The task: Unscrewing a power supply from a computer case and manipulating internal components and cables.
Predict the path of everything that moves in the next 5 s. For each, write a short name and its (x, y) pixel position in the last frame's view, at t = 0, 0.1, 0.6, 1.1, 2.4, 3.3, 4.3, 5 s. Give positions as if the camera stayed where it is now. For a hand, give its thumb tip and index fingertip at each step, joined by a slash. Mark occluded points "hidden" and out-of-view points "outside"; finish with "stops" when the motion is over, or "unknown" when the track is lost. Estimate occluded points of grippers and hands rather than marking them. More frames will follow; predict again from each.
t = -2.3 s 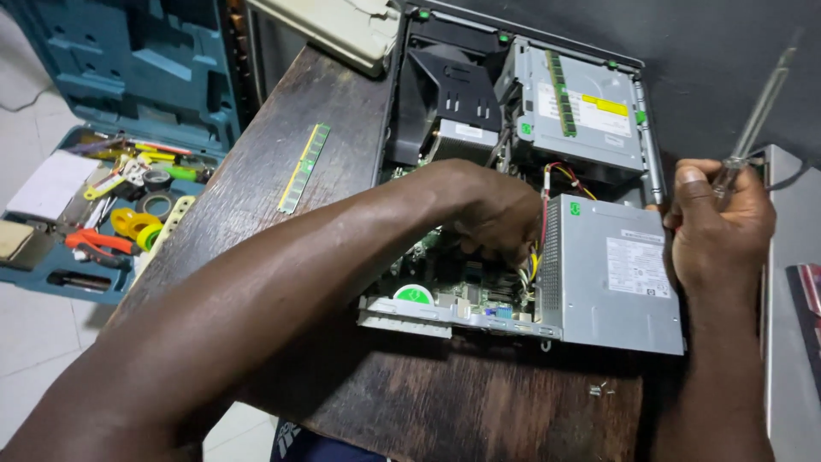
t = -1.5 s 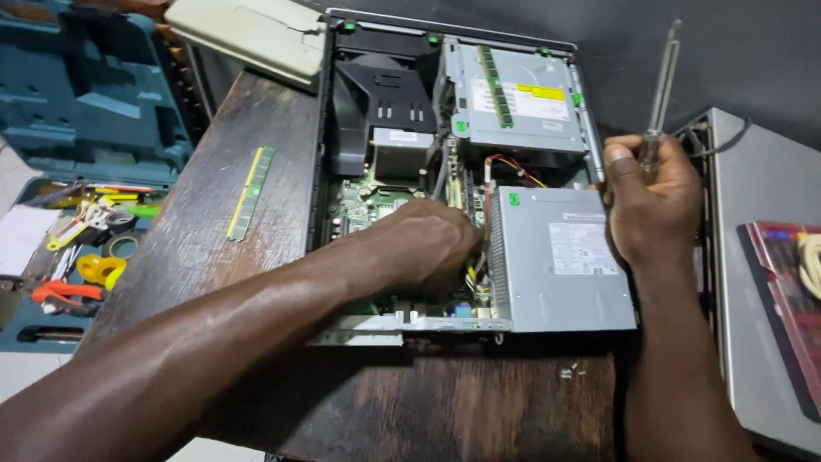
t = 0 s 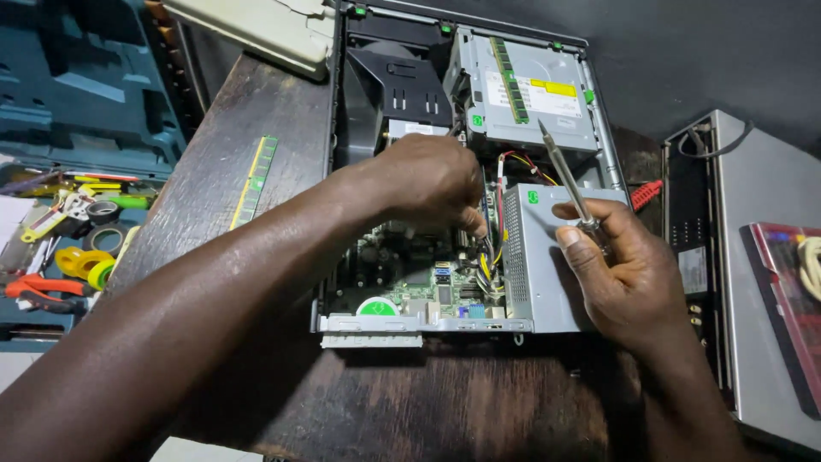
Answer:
yellow and black motherboard power cable: (484, 267) (484, 266) (483, 267) (480, 279) (482, 278) (497, 283) (480, 276) (497, 272)
left hand: (486, 236)/(445, 220) (480, 233)/(454, 220) (454, 248)/(444, 258) (456, 250)/(448, 265) (468, 264)/(470, 264) (484, 276)/(454, 283) (481, 281)/(471, 282) (495, 264)/(467, 282)
right hand: (566, 234)/(559, 215) (564, 235)/(558, 215) (574, 230)/(563, 223) (553, 242)/(558, 233) (579, 237)/(569, 240) stops

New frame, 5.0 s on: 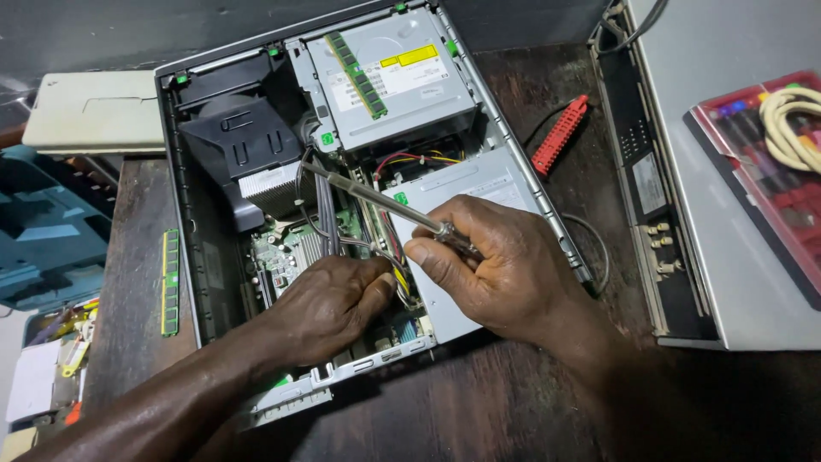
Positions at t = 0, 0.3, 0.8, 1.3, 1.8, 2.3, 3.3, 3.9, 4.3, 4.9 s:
clear-handled screwdriver: (402, 210) (404, 208) (407, 204) (421, 196) (417, 196) (417, 196) (409, 214) (437, 220) (406, 219) (418, 225)
yellow and black motherboard power cable: (402, 282) (402, 282) (403, 281) (394, 284) (394, 285) (397, 288) (379, 300) stops
left hand: (391, 278)/(376, 303) (393, 277)/(372, 304) (392, 277)/(364, 305) (376, 318)/(387, 278) (340, 300)/(370, 267) (363, 268)/(372, 285) (412, 335)/(376, 294) (447, 384)/(403, 305) (398, 343)/(378, 344) (402, 339)/(387, 350)
right hand: (417, 247)/(426, 238) (420, 242)/(427, 235) (424, 239)/(430, 242) (422, 237)/(438, 241) (417, 242)/(436, 248) (416, 245)/(438, 251) (457, 256)/(417, 189) (448, 203)/(454, 186) (402, 211)/(426, 152) (417, 224)/(439, 182)

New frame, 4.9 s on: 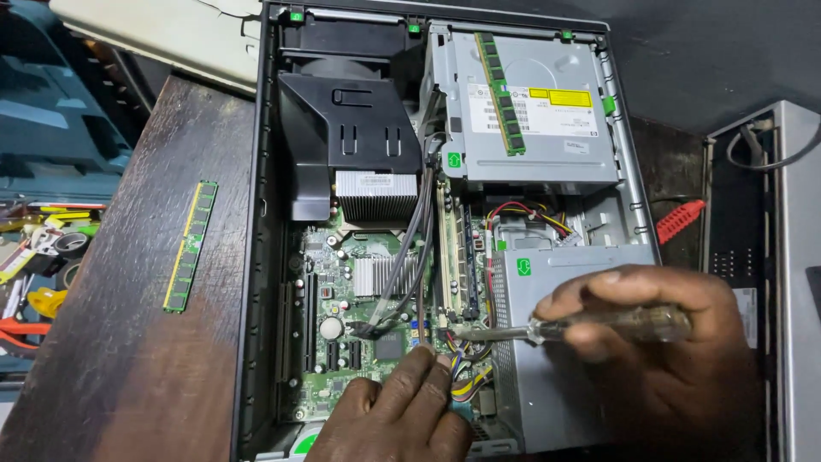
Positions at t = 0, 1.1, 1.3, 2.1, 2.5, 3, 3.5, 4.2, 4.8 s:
clear-handled screwdriver: (575, 329) (732, 397) (767, 408) (700, 401) (697, 399) (582, 365) (598, 357) (511, 456) outside
yellow and black motherboard power cable: (470, 381) (473, 377) (459, 372) (455, 373) (454, 376) (479, 386) (466, 378) (481, 357) (477, 348)
left hand: (473, 423)/(447, 426) (439, 347)/(433, 390) (440, 297)/(426, 318) (458, 306)/(447, 322) (428, 306)/(436, 324) (434, 456)/(449, 416) (360, 361)/(407, 336) (473, 354)/(462, 346) (421, 320)/(482, 308)
right hand: (580, 330)/(617, 287) (752, 399)/outside outside (793, 406)/(770, 349) (772, 409)/(749, 343) (595, 366)/(608, 315) (628, 347)/(643, 308) outside outside

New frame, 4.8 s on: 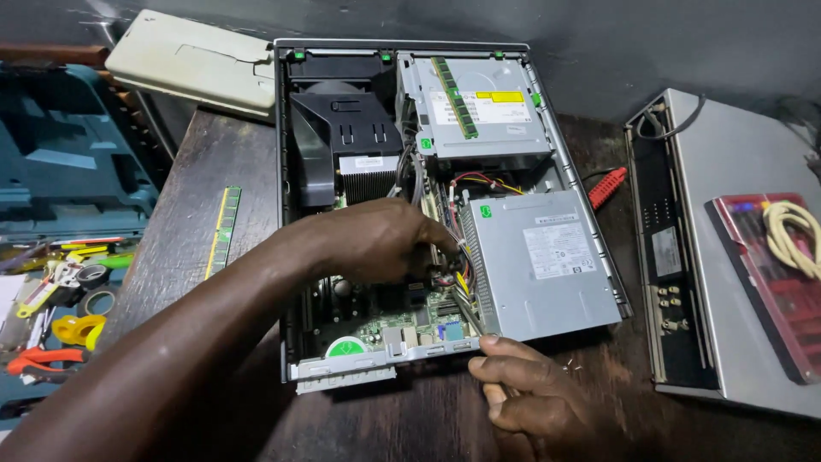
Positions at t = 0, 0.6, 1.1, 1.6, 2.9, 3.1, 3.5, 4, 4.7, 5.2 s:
clear-handled screwdriver: (489, 341) (493, 354) (483, 357) (497, 362) (512, 344) (513, 343) (506, 342) (520, 329) (519, 350) (595, 288)
yellow and black motherboard power cable: (462, 281) (459, 285) (458, 287) (461, 285) (464, 283) (465, 284) (465, 286) (467, 283) (459, 311) (459, 311)
left hand: (417, 263)/(462, 253) (414, 264)/(404, 273) (410, 270)/(432, 271) (422, 258)/(453, 254) (425, 271)/(437, 271) (423, 269)/(438, 270) (435, 274)/(409, 286) (435, 263)/(417, 279) (449, 248)/(419, 258) (478, 280)/(438, 289)
right hand: (486, 402)/(494, 420) (495, 390)/(498, 406) (488, 383)/(492, 402) (493, 381)/(506, 407) (503, 361)/(491, 354) (505, 352)/(487, 329) (506, 356)/(484, 311) (524, 333)/(491, 305) (532, 357)/(491, 326) (646, 311)/(597, 276)

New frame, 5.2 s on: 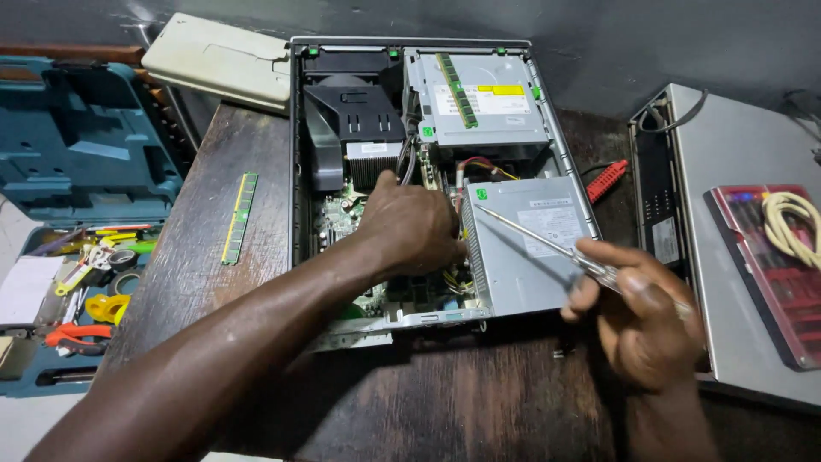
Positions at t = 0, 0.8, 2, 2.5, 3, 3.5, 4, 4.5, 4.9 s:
clear-handled screwdriver: (580, 259) (577, 262) (510, 281) (506, 278) (496, 270) (531, 210) (503, 182) (498, 233) (486, 236)
red, yellow and black drive power cable: (460, 167) (452, 156) (465, 155) (462, 164) (452, 174) (500, 126) (467, 132) (452, 134) (452, 134)
left hand: (472, 256)/(434, 263) (460, 218)/(453, 235) (462, 189)/(462, 213) (434, 264)/(431, 266) (438, 264)/(441, 254) (444, 264)/(433, 267) (446, 267)/(434, 267) (443, 270)/(434, 274) (438, 263)/(434, 275)
right hand: (626, 279)/(582, 250) (601, 265)/(577, 245) (468, 233)/(481, 249) (454, 232)/(459, 241) (442, 248)/(447, 239) (490, 148)/(495, 151) (487, 83)/(474, 143) (484, 211)/(484, 202) (471, 194)/(472, 243)

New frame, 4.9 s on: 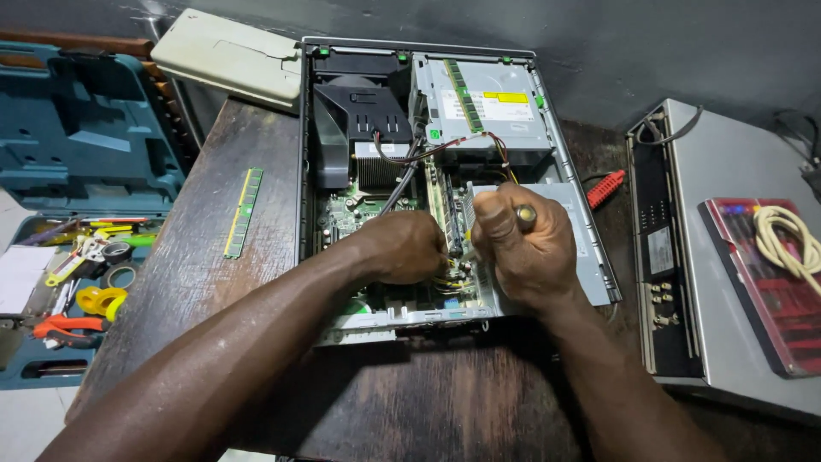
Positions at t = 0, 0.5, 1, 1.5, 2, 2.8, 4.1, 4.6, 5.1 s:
right hand: (481, 195)/(480, 244) (497, 188)/(494, 242) (500, 182)/(497, 235) (514, 178)/(498, 236) (509, 178)/(505, 232) (507, 167)/(506, 223) (502, 167)/(495, 224) (500, 163)/(494, 220) (510, 169)/(511, 221)

